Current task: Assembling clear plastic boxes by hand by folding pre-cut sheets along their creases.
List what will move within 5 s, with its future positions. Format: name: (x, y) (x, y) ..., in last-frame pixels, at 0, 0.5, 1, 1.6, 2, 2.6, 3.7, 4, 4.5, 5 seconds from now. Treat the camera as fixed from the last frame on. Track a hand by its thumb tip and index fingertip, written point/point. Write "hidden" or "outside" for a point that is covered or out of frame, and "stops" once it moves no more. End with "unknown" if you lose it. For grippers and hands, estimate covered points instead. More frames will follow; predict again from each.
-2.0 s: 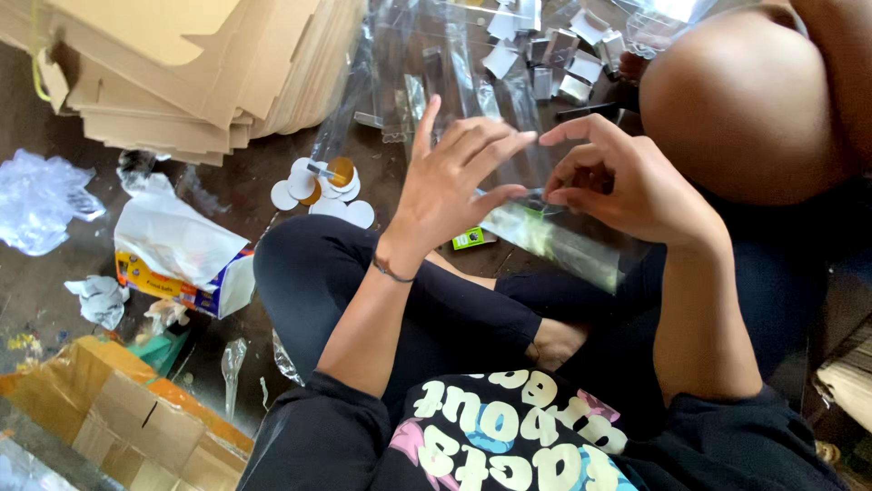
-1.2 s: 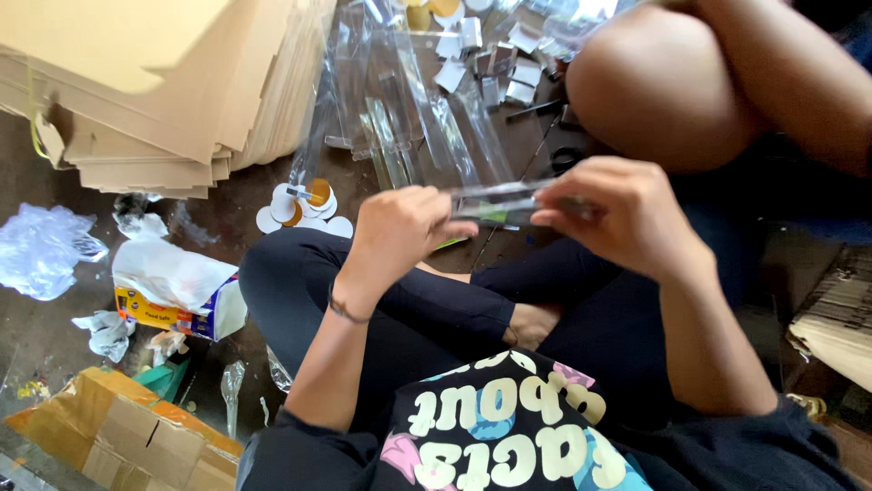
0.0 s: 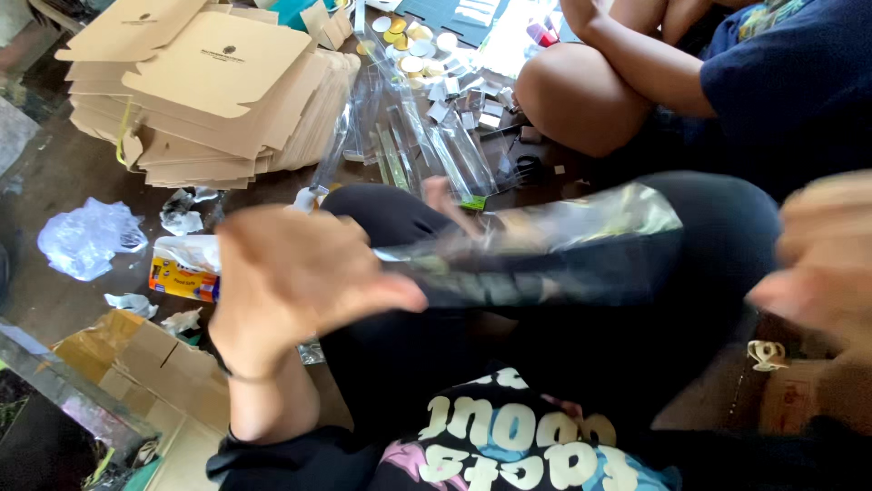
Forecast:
clear plastic box sheet: (525, 252) (377, 88) (338, 54) (316, 92) (350, 80) (395, 92) (399, 82) (399, 87) (405, 104) (407, 101)
left hand: (443, 291)/(377, 279) (335, 92)/(341, 148) (277, 94)/(316, 151) (260, 100)/(299, 164) (310, 24)/(330, 114) (371, 70)/(388, 110) (413, 94)/(411, 97) (422, 102)/(421, 105) (425, 117)/(411, 120) (419, 105)/(406, 111)
right hand: (755, 286)/(800, 250) (758, 309)/(718, 290) (771, 327)/(729, 292) (727, 277)/(714, 252) (684, 242)/(683, 221) (572, 148)/(591, 155) (439, 71)/(428, 52) (439, 93)/(437, 82) (433, 117)/(439, 117) (427, 111)/(452, 113)

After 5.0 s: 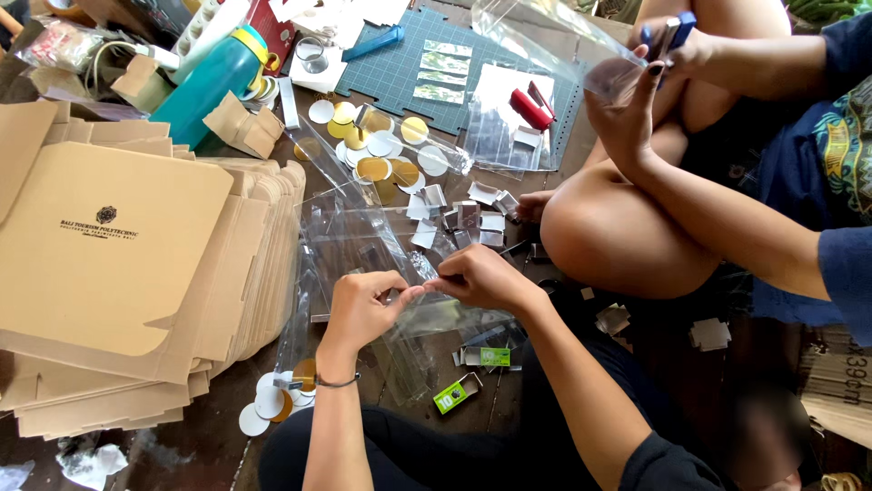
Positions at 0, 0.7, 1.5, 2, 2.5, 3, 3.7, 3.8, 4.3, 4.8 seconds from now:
clear plastic box sheet: (402, 280) (408, 288) (360, 238) (371, 224) (403, 233) (395, 217) (352, 229) (353, 229) (359, 236) (368, 238)
left hand: (421, 289)/(404, 300) (360, 255)/(364, 260) (412, 271)/(413, 247) (399, 257)/(394, 253) (381, 249)/(385, 240) (383, 252)/(379, 238) (403, 258)/(400, 245) (403, 258)/(399, 246) (400, 258)/(407, 241) (381, 256)/(407, 243)
right hand: (430, 283)/(465, 286) (441, 260)/(449, 270) (430, 242)/(424, 252) (413, 266)/(426, 250) (439, 239)/(453, 214) (442, 232)/(456, 208) (411, 256)/(415, 242) (407, 258)/(409, 242) (417, 247)/(417, 237) (429, 234)/(424, 236)

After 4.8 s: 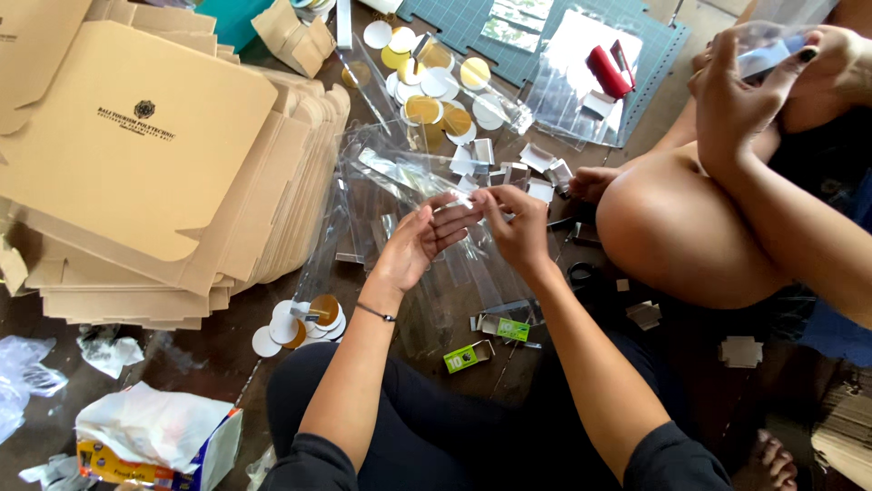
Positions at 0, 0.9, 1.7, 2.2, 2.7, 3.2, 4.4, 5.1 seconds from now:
left hand: (426, 207)/(454, 197) (402, 201)/(447, 177) (390, 194)/(435, 192) (390, 194)/(434, 193) unknown

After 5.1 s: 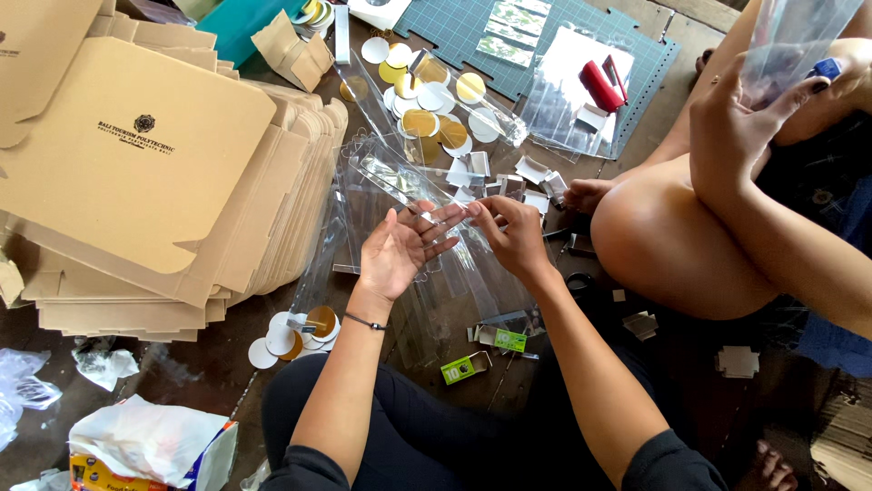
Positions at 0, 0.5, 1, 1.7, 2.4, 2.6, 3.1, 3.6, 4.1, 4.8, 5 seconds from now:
clear plastic box sheet: (413, 191) (413, 190) (414, 199) (418, 188) (420, 191) (419, 190) (398, 196) (379, 200) (385, 201) (417, 207) (422, 220)
left hand: (390, 210)/(429, 205) (390, 210)/(429, 204) (394, 211)/(433, 207) (388, 210)/(433, 207) (395, 211)/(434, 211) (394, 211)/(433, 212) (404, 226)/(419, 214) (396, 222)/(405, 210) (391, 215)/(406, 203) (415, 210)/(383, 176) (446, 225)/(429, 195)
right hand: (475, 203)/(467, 208) (475, 203)/(467, 208) (477, 207)/(474, 210) (474, 205)/(472, 212) (472, 207)/(473, 218) (472, 208)/(472, 218) (448, 226)/(456, 216) (435, 237)/(441, 199) (444, 234)/(453, 197) (456, 233)/(469, 200) (451, 241)/(466, 209)

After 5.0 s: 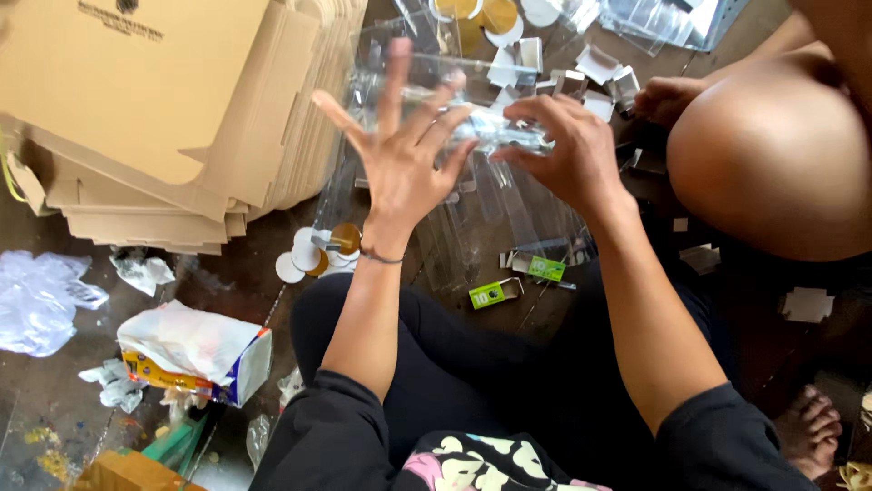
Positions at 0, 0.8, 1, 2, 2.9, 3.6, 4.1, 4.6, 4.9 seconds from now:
clear plastic box sheet: (456, 125) (469, 136) (476, 135) (467, 154) (445, 143) (439, 153) (446, 112) (458, 102) (437, 94)
left hand: (486, 132)/(467, 91) (473, 143)/(467, 144) (473, 148)/(466, 149) (469, 172)/(469, 176) (429, 137)/(396, 72) (441, 147)/(426, 138) (407, 95)/(398, 84) (459, 129)/(450, 85) (483, 142)/(469, 109)
right hand: (491, 154)/(512, 111) (516, 120)/(524, 126) (515, 123)/(529, 131) (507, 170)/(505, 167) (499, 158)/(532, 159) (477, 174)/(497, 185) (495, 142)/(505, 167) (517, 117)/(506, 148) (494, 128)/(496, 137)

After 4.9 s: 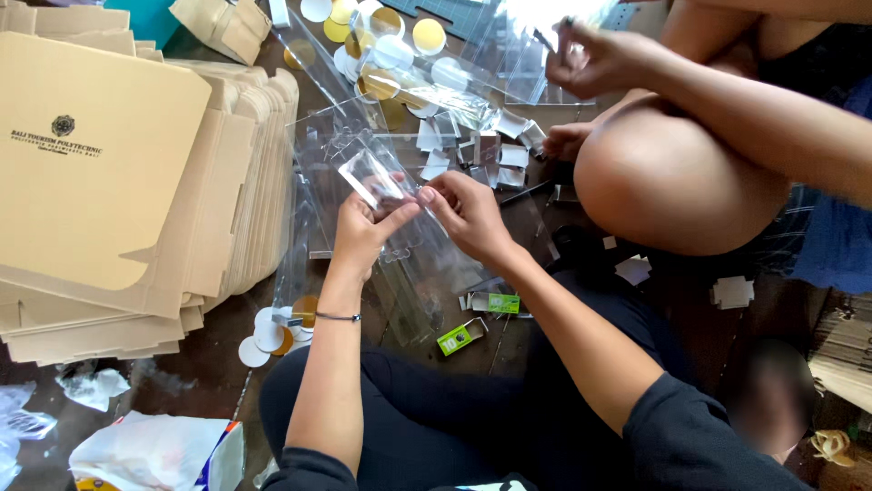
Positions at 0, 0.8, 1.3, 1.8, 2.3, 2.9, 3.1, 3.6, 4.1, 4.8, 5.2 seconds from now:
clear plastic box sheet: (371, 170) (394, 190) (393, 180) (384, 186) (364, 203) (354, 201) (353, 202) (353, 206) (390, 192) (400, 173) (356, 160)
left hand: (419, 205)/(402, 178) (373, 181)/(371, 175) (375, 182)/(373, 175) (374, 176)/(369, 165) (333, 173)/(313, 169) (317, 176)/(264, 177) (308, 175)/(258, 175) (306, 178)/(271, 171) (330, 177)/(323, 162) (432, 216)/(443, 175) (363, 185)/(388, 158)
right hand: (426, 192)/(431, 199) (523, 121)/(517, 127) (447, 168)/(442, 164) (418, 199)/(414, 187) (444, 210)/(449, 191) (509, 219)/(540, 181) (514, 227)/(539, 186) (496, 248)/(509, 222) (515, 232)/(518, 228) (469, 202)/(477, 194) (431, 203)/(436, 193)

